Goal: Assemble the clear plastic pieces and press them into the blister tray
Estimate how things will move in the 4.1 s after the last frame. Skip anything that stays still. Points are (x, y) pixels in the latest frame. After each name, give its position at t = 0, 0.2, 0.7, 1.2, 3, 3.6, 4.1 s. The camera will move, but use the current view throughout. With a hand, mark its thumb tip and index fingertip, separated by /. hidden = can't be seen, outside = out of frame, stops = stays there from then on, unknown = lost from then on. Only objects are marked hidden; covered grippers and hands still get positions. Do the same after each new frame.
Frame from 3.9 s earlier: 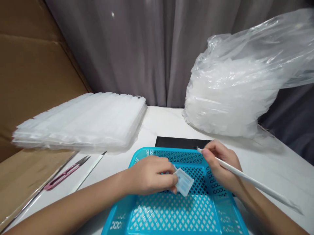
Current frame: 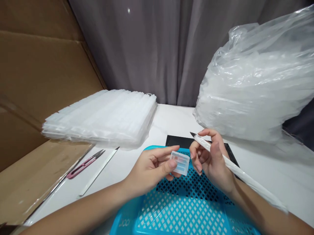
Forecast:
white craft knife: (233, 168) (242, 178) (262, 175) outside hidden (254, 214) hidden
small clear plastic piece: (180, 163) (179, 163) (219, 132) hidden hidden hidden hidden
blue plastic basket: (182, 199) (182, 199) (182, 199) (180, 173) (173, 110) stops
clear blister tray sheet: hidden hidden hidden hidden hidden (169, 191) (175, 187)
left hand: (180, 162)/(181, 147) (178, 164)/(181, 147) (174, 187)/(176, 147) (178, 199)/(189, 186) (184, 60)/(180, 50) (211, 113)/(201, 122) (163, 136)/(162, 131)
right hand: (212, 140)/(200, 137) (222, 144)/(213, 144) (235, 130)/(255, 133) outside unknown

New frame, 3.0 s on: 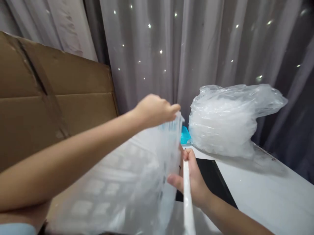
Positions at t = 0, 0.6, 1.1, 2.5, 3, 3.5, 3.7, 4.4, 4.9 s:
white craft knife: (187, 193) (222, 197) hidden (237, 197) (232, 173) (228, 149) (207, 166) (211, 167) (211, 166)
clear blister tray sheet: (132, 183) (173, 175) (176, 197) (179, 189) (182, 189) (191, 167) (185, 184) stops
left hand: (172, 114)/(171, 109) (189, 133)/(187, 139) (165, 154)/(164, 150) outside/(152, 186) (148, 205)/(159, 201) (158, 140)/(155, 144) (145, 162)/(146, 147) (138, 144)/(138, 142) (137, 145)/(136, 138)
right hand: (167, 177)/(185, 162) (204, 171)/(213, 176) unknown

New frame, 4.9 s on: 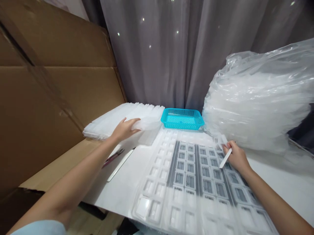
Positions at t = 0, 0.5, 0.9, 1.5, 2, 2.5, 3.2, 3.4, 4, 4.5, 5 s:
white craft knife: (226, 157) (227, 149) (299, 174) (295, 222) (296, 218) outside (285, 206) (287, 199) (265, 180) (295, 181) (254, 158)
clear blister tray sheet: (194, 178) (193, 173) (183, 164) (190, 159) (190, 159) (190, 159) (190, 159) (190, 159) (188, 160) (187, 159) (185, 159)
left hand: (142, 129)/(141, 120) (175, 149)/(176, 138) (171, 137)/(175, 131) (217, 216)/(231, 208) (218, 213)/(235, 212) (217, 217)/(231, 227) (219, 221)/(229, 215) (217, 221)/(228, 217) (215, 227)/(224, 224) (213, 227)/(226, 227) (211, 201)/(220, 186)
right hand: (223, 146)/(230, 150) (218, 138)/(226, 144) (264, 154)/(251, 157) (260, 229)/(261, 228) (269, 227)/(264, 227) (252, 220)/(248, 221) (250, 207)/(251, 208) (247, 192)/(249, 197) (237, 186)/(239, 188) (273, 168)/(276, 176) (232, 159)/(236, 164)

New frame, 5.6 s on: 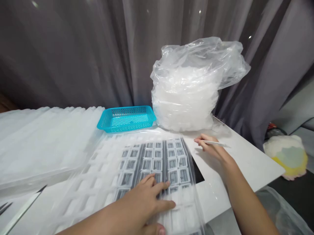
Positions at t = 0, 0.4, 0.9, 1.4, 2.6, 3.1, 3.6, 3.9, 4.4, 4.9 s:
white craft knife: (212, 142) (201, 148) (200, 144) (195, 136) (191, 138) (210, 135) (191, 143) (211, 135) (191, 151) (209, 141)
clear blister tray sheet: (136, 181) (137, 185) (137, 185) (137, 185) (137, 185) (137, 185) (137, 185) (137, 185) (141, 190) (139, 188)
left hand: outside/(178, 207) outside/(177, 211) outside/(177, 222) outside/(176, 219) outside/(176, 220) outside/(176, 219) outside/(176, 219) outside/(178, 213) (151, 190)/(157, 161) (154, 176)/(155, 154)
right hand: (196, 142)/(197, 147) (186, 153)/(188, 158) (183, 150)/(185, 148) (182, 145)/(188, 145) (175, 146)/(182, 147) (202, 133)/(203, 136) (175, 152)/(182, 153) (201, 136)/(204, 138) (175, 162)/(181, 162) (192, 146)/(196, 149)

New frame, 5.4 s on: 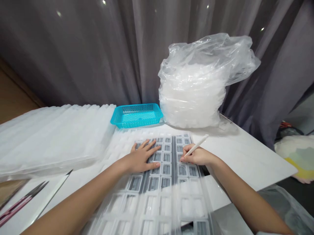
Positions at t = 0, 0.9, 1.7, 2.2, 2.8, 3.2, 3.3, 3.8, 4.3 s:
white craft knife: (195, 147) (194, 150) (216, 138) (194, 158) (223, 156) (210, 180) (208, 180) (227, 177) (192, 197)
right hand: (180, 160)/(187, 159) (178, 163)/(184, 162) (205, 137)/(209, 141) (181, 176)/(187, 174) (206, 155)/(208, 158) (190, 194)/(194, 195) (190, 190)/(192, 193) (197, 172)/(199, 176) (171, 224)/(178, 222)

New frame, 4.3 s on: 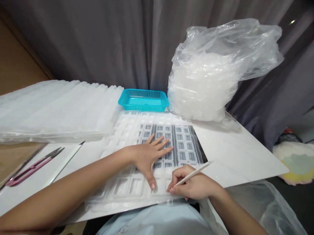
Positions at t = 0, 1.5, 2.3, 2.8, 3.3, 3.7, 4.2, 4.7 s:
white craft knife: (190, 176) (190, 179) (230, 152) (186, 146) (181, 142) (180, 136) (178, 136) (191, 124)
left hand: (154, 190)/(174, 147) (158, 199)/(175, 150) (157, 166)/(165, 139) (135, 119)/(133, 113) (149, 140)/(152, 128) (154, 171)/(160, 140) (155, 171)/(159, 139) (156, 162)/(159, 138)
right hand: (170, 193)/(176, 193) (169, 196)/(174, 197) (218, 146)/(220, 150) (181, 135)/(182, 134) (165, 152)/(170, 153) (162, 146)/(169, 146) (161, 145)/(166, 145) (180, 128)/(184, 129)

